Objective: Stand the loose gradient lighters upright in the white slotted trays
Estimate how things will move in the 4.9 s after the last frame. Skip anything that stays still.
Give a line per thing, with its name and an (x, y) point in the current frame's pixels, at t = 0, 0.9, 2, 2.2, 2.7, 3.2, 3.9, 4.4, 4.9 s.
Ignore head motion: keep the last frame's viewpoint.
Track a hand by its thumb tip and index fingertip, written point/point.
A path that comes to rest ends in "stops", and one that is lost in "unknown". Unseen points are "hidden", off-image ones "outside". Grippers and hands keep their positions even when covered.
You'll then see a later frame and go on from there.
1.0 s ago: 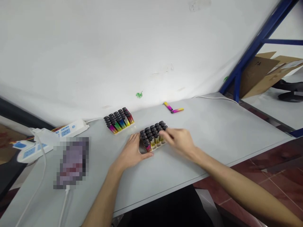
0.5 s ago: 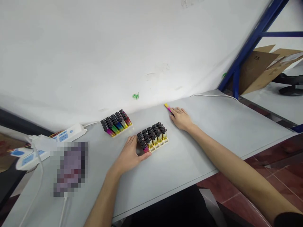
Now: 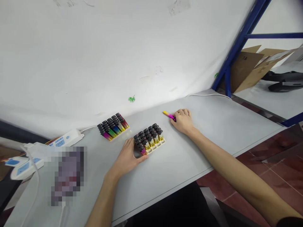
pink-yellow gradient lighter: (169, 115) (172, 114) (176, 119) (174, 119) (162, 137) (147, 148) stops
pink-yellow gradient lighter: (178, 118) (178, 118) (178, 118) (178, 118) (178, 118) (178, 118) (177, 119) (168, 115) (176, 121)
left hand: (147, 155)/(141, 140) (147, 155)/(141, 140) (147, 155)/(141, 141) (147, 155)/(142, 140) (150, 154)/(133, 130) (151, 154)/(134, 131) (151, 149)/(137, 133) stops
right hand: (172, 118)/(173, 117) (169, 113)/(170, 114) (173, 112)/(177, 121) (174, 111)/(173, 121) (161, 137)/(163, 135) (149, 150)/(149, 147) (182, 120)/(176, 117) (169, 113)/(166, 118) (174, 115)/(177, 124)

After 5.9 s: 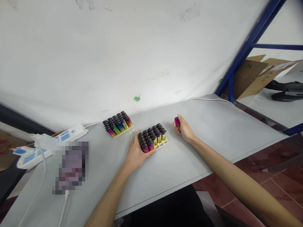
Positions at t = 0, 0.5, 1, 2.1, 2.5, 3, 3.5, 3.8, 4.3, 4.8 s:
white slotted tray of yellow and pink lighters: (152, 139) (152, 139) (152, 139) (152, 139) (152, 139) (152, 139) (152, 139) (152, 138) (132, 131) (131, 130)
pink-yellow gradient lighter: (151, 144) (151, 144) (151, 144) (151, 144) (151, 144) (151, 144) (151, 144) (150, 145) (131, 136) (129, 135)
pink-yellow gradient lighter: (178, 124) (170, 134) (157, 142) (158, 161) (159, 145) (158, 143) (157, 143) (155, 142) (135, 133) (133, 131)
left hand: (154, 149)/(140, 130) (154, 149)/(141, 129) (155, 150)/(141, 129) (154, 149)/(140, 129) (155, 150)/(140, 129) (155, 150)/(140, 129) (155, 152)/(139, 130) (151, 149)/(141, 131) (134, 141)/(122, 132) (133, 140)/(118, 141)
right hand: (178, 115)/(175, 126) (170, 132)/(169, 131) (160, 144)/(158, 140) (164, 158)/(158, 158) (159, 147)/(158, 145) (161, 146)/(162, 147) (165, 140)/(166, 144) (169, 123)/(169, 127) (170, 124)/(170, 126) (173, 124)/(172, 125)

